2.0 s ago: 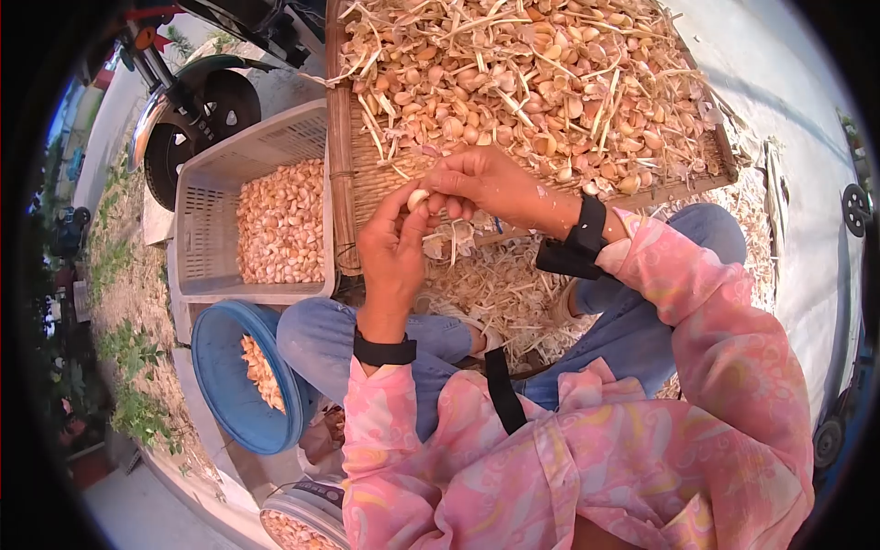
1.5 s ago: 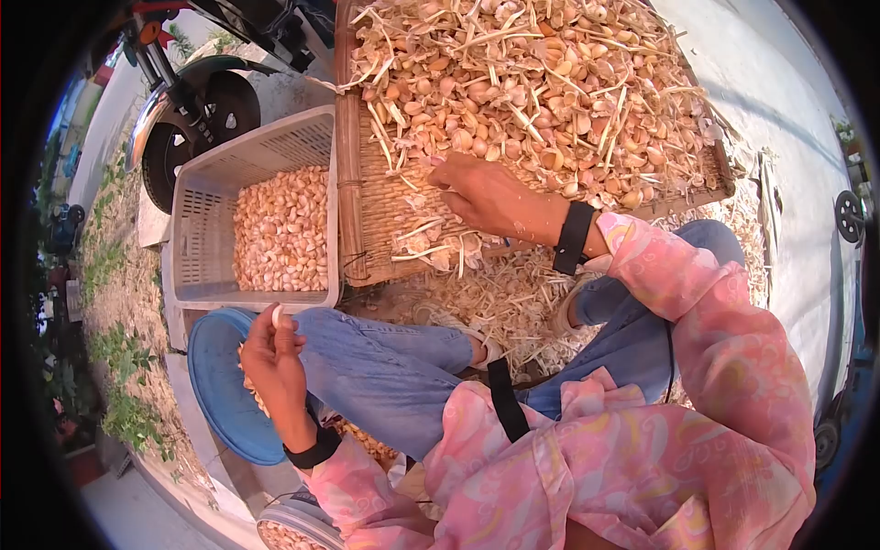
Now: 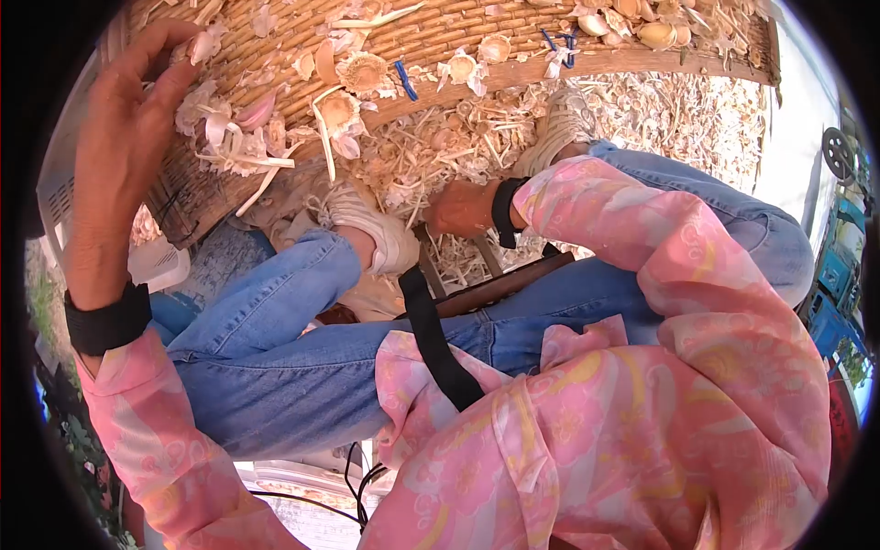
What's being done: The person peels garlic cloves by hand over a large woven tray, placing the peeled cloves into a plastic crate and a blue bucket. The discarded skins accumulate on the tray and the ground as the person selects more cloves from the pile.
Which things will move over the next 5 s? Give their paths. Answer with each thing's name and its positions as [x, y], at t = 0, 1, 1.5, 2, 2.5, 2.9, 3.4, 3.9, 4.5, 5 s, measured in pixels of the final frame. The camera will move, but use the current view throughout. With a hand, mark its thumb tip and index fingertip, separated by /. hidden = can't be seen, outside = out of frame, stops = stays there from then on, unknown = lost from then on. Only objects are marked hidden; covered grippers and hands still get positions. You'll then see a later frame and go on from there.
pale garlic clove: hidden [360, 186] [269, 267] [175, 387] hidden hidden hidden hidden hidden hidden
bent dry garlic stem: hidden [354, 134] [352, 160] [366, 142] [366, 142] [366, 142] [366, 142] [366, 142] hidden hidden
left hand: [189, 65]/[196, 36] [382, 198]/[375, 199] [348, 141]/[388, 170] [129, 305]/[171, 337] unknown
right hand: [453, 221]/[445, 223] [356, 176]/[378, 199] [369, 196]/[372, 180] [385, 298]/[369, 287] [398, 202]/[364, 185] [587, 221]/[568, 208] [485, 225]/[473, 227] [525, 233]/[513, 215] [485, 397]/[463, 360] [397, 82]/[377, 61]

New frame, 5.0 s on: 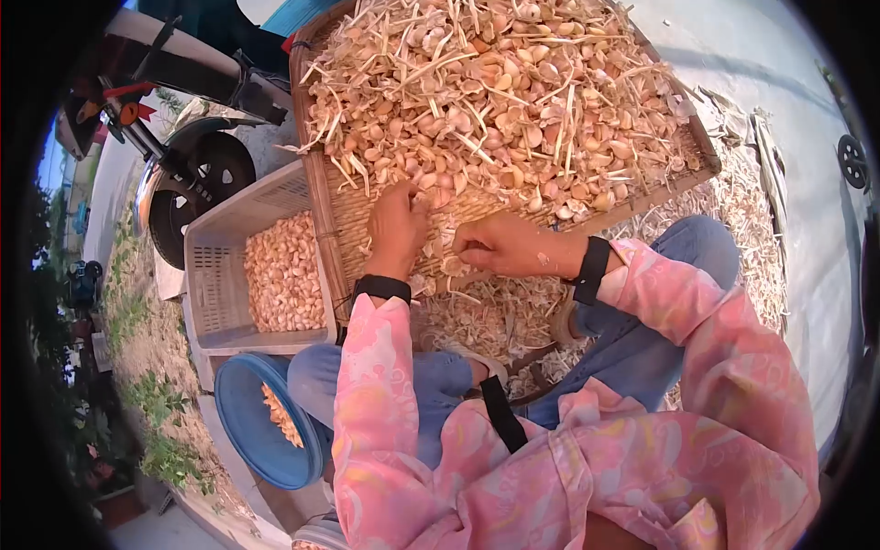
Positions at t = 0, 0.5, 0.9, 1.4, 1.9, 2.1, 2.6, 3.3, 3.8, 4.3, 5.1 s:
yellowish garlic clove: hidden [439, 232] [455, 213] [466, 248] [469, 259] [465, 262] [414, 285] [362, 309] hidden hidden hidden
small garlic clove: hidden hidden hidden [435, 264] [439, 272] [437, 274] [391, 287] hidden hidden hidden hidden
pale garlic clove: hidden hidden hidden hidden hidden hidden hidden hidden hidden [394, 280] [429, 214]
left hand: [420, 203]/[414, 191] [442, 242]/[425, 219] [408, 255]/[407, 249] [423, 266]/[423, 262] [424, 273]/[428, 272] [425, 272]/[426, 273] [373, 278]/[393, 275] [331, 288]/[358, 277] [252, 377]/[248, 385] [373, 287]/[391, 273] [441, 215]/[437, 203]
right hand: [467, 262]/[461, 254] [446, 237]/[431, 231] [446, 214]/[441, 213] [438, 268]/[452, 262] [441, 279]/[455, 271] [439, 284]/[456, 276] [453, 274]/[462, 271] [390, 304]/[380, 280] [419, 270]/[412, 260] [400, 292]/[384, 276] [458, 222]/[460, 209]

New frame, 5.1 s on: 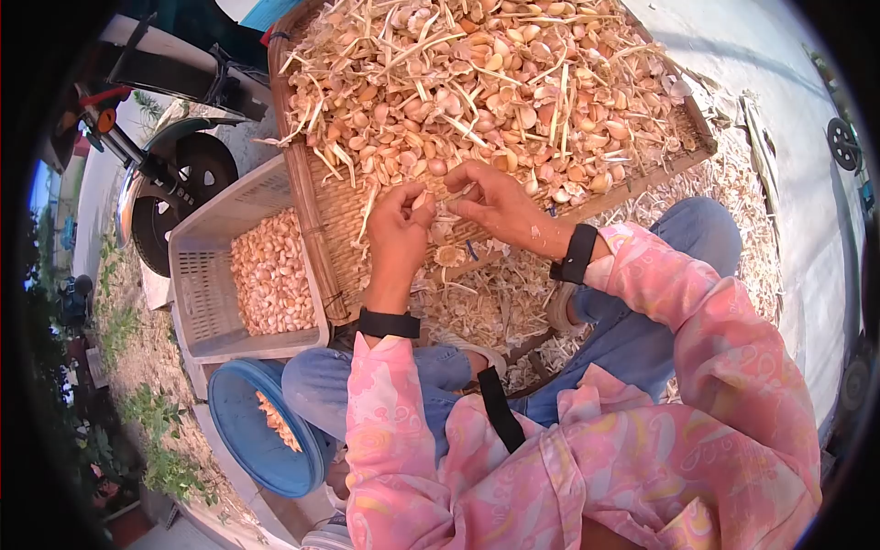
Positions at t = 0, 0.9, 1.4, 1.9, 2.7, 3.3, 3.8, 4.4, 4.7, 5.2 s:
pale garlic clove: [419, 202] [403, 269] [389, 297] hidden hidden hidden hidden hidden hidden hidden
garlic clove: hidden hidden hidden hidden [427, 206] [433, 230] [422, 232] [409, 234] [352, 260] hidden
left hand: [432, 202]/[427, 190] [378, 240]/[407, 227] [363, 257]/[380, 251] [243, 364]/[233, 365] [426, 222]/[419, 196] [422, 236]/[436, 225] [419, 218]/[434, 201] [401, 240]/[402, 217] [339, 253]/[350, 235] [292, 256]/[295, 244]
right hand: [452, 209]/[454, 196] [423, 269]/[419, 254] [409, 273]/[395, 256] [437, 256]/[425, 241] [421, 211]/[412, 199] [438, 233]/[419, 218] [426, 208]/[426, 204] [419, 241]/[424, 235] [415, 254]/[405, 236] [519, 308]/[517, 310]

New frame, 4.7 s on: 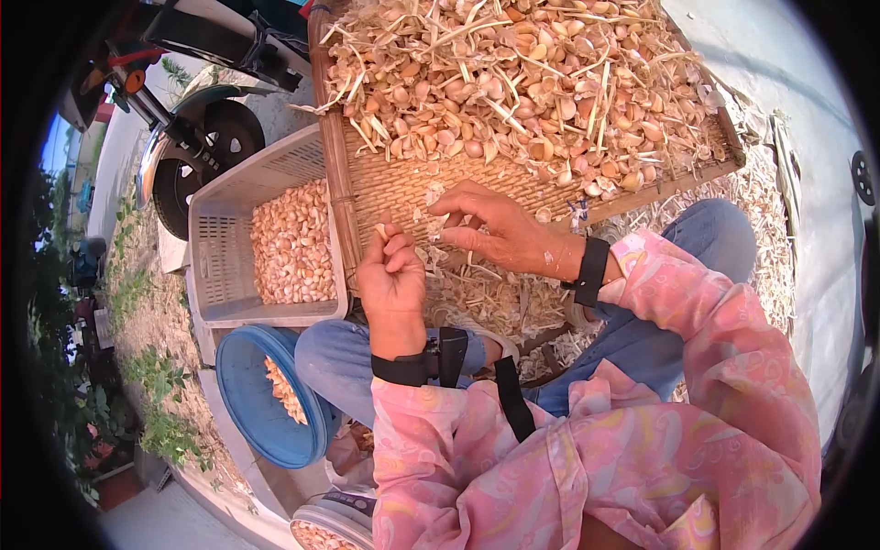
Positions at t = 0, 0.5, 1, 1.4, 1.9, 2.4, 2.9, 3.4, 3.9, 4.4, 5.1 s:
garlic clove: hidden hidden hidden hidden hidden [418, 170] [413, 186] [287, 255] hidden hidden hidden
left hand: [369, 222]/[382, 206] [321, 222]/[325, 211] [393, 195]/[392, 191] [406, 200]/[404, 196] [403, 156]/[398, 147] [417, 179]/[411, 159] [420, 184]/[419, 174] [292, 264]/[289, 246] [438, 214]/[441, 193] [440, 207]/[447, 202] [258, 351]/[258, 345]
right hand: [449, 229]/[440, 211] [540, 298]/[538, 300] [533, 281]/[529, 273] [534, 280]/[529, 272] [528, 296]/[528, 290] [510, 324]/[513, 322] [487, 198]/[485, 211] [426, 193]/[422, 173] [463, 213]/[456, 196] [457, 213]/[466, 203] [451, 171]/[449, 159]

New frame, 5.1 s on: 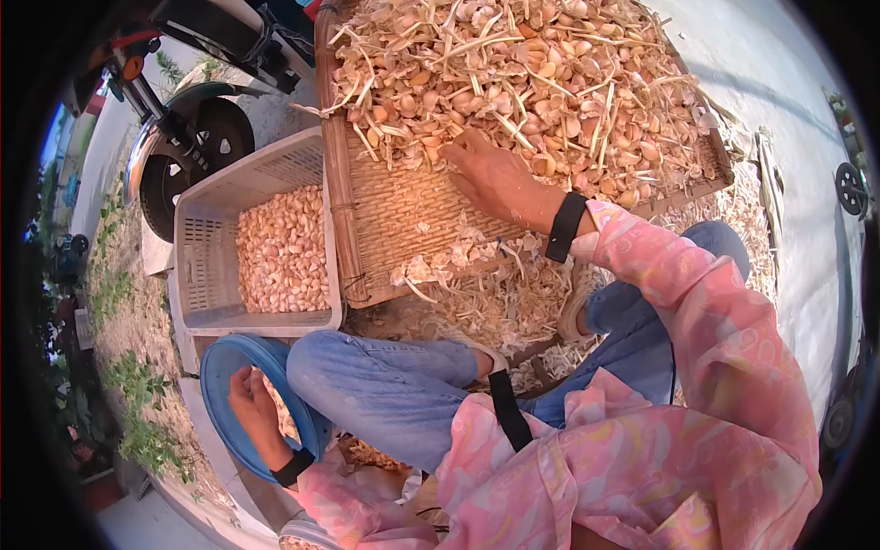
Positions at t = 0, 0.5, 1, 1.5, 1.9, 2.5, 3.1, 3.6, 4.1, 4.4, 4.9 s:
plump garlic clove: hidden [439, 170] [468, 171] [537, 177] [679, 206] [465, 184] [413, 185] [359, 207] [296, 237] [257, 259] hidden
pinkish garlic clove: hidden hidden hidden hidden [427, 145] [262, 254] hidden hidden hidden hidden hidden
pale garlic clove: hidden hidden hidden hidden hidden hidden hidden hidden [425, 190] [444, 208] [444, 237]
left hand: [250, 362]/[249, 356] [423, 188]/[418, 173] [433, 156]/[436, 139] [452, 151]/[441, 145] [442, 149]/[433, 142] [264, 246]/[256, 236] [413, 183]/[412, 169] outside outside [279, 287]/[255, 256] [428, 234]/[442, 215]
right hand: [458, 183]/[457, 171] [455, 177]/[443, 166] [699, 498]/[640, 513] [851, 398]/[821, 405] [658, 166]/[608, 135] [443, 184]/[438, 172] [431, 203]/[423, 182] [418, 177]/[407, 171] [425, 200]/[417, 186] [445, 196]/[446, 200] [447, 217]/[457, 229]

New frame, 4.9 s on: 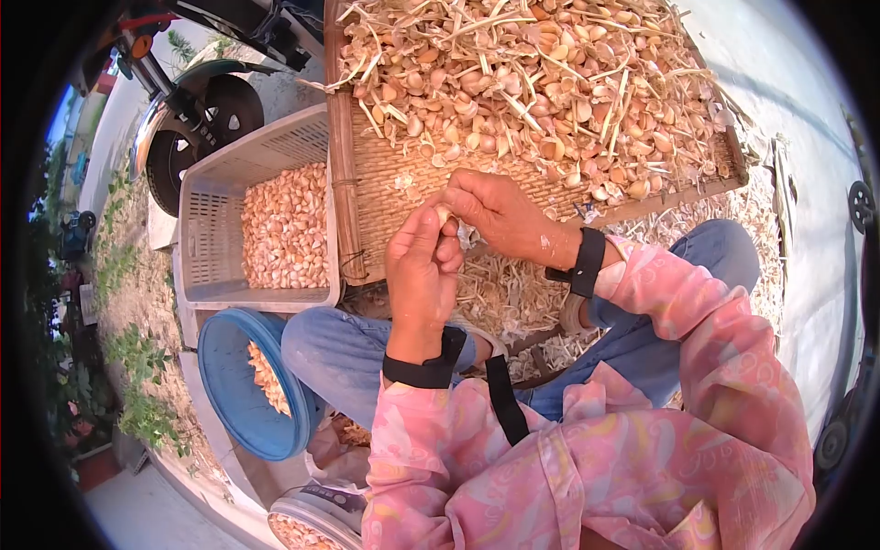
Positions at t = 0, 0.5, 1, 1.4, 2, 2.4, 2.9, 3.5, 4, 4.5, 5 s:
pale garlic clove: [443, 214] [257, 244] hidden hidden hidden hidden hidden hidden hidden hidden hidden
garlic clove: hidden hidden hidden [428, 183] [423, 206] hidden hidden hidden hidden hidden hidden
garlic clove: hidden hidden hidden hidden hidden hidden [471, 167] [456, 190] hidden hidden hidden
left hand: [425, 211]/[443, 193] [271, 227]/[263, 215] [439, 167]/[432, 160] [422, 184]/[420, 173] [417, 209]/[410, 200] [324, 180]/[319, 162] [459, 161]/[460, 154] [448, 191]/[468, 199] [495, 492]/[559, 466] outside [414, 197]/[422, 189]
right hand: [447, 194]/[457, 207] [484, 269]/[499, 254] [477, 207]/[487, 204] [445, 193]/[447, 184] [451, 213]/[472, 214] [451, 150]/[446, 138] [462, 148]/[465, 156] [461, 198]/[479, 189] [475, 155]/[468, 144] [458, 171]/[454, 162] [443, 177]/[438, 174]

